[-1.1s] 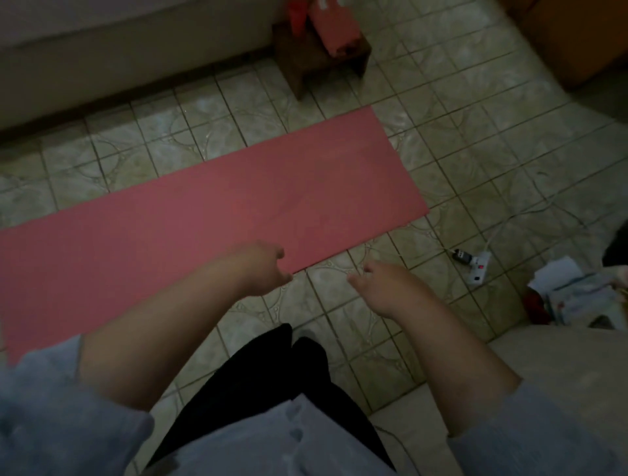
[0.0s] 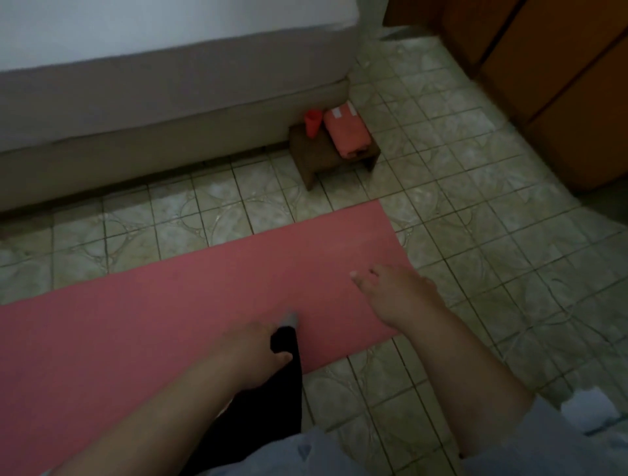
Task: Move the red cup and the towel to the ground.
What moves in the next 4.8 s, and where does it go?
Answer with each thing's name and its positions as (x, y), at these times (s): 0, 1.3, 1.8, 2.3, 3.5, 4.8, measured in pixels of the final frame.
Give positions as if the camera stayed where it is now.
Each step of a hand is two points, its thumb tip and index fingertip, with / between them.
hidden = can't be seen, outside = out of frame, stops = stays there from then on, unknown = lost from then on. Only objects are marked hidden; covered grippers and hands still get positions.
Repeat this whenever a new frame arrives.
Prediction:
red plastic cup: (313, 123) (313, 123) (313, 123) (313, 120) (246, 168) (241, 173)
folded orange towel with white stripes: (347, 131) (347, 131) (347, 131) (347, 132) (278, 163) (276, 176)
left hand: (294, 350)/(278, 322) (325, 85)/(313, 86) (323, 121)/(304, 107) (322, 124)/(307, 111) (258, 169)/(240, 164) (253, 175)/(227, 174)
right hand: (352, 268)/(369, 270) (366, 46)/(374, 56) (350, 120)/(355, 121) (352, 128)/(348, 132) (276, 161)/(275, 159) (278, 173)/(282, 158)

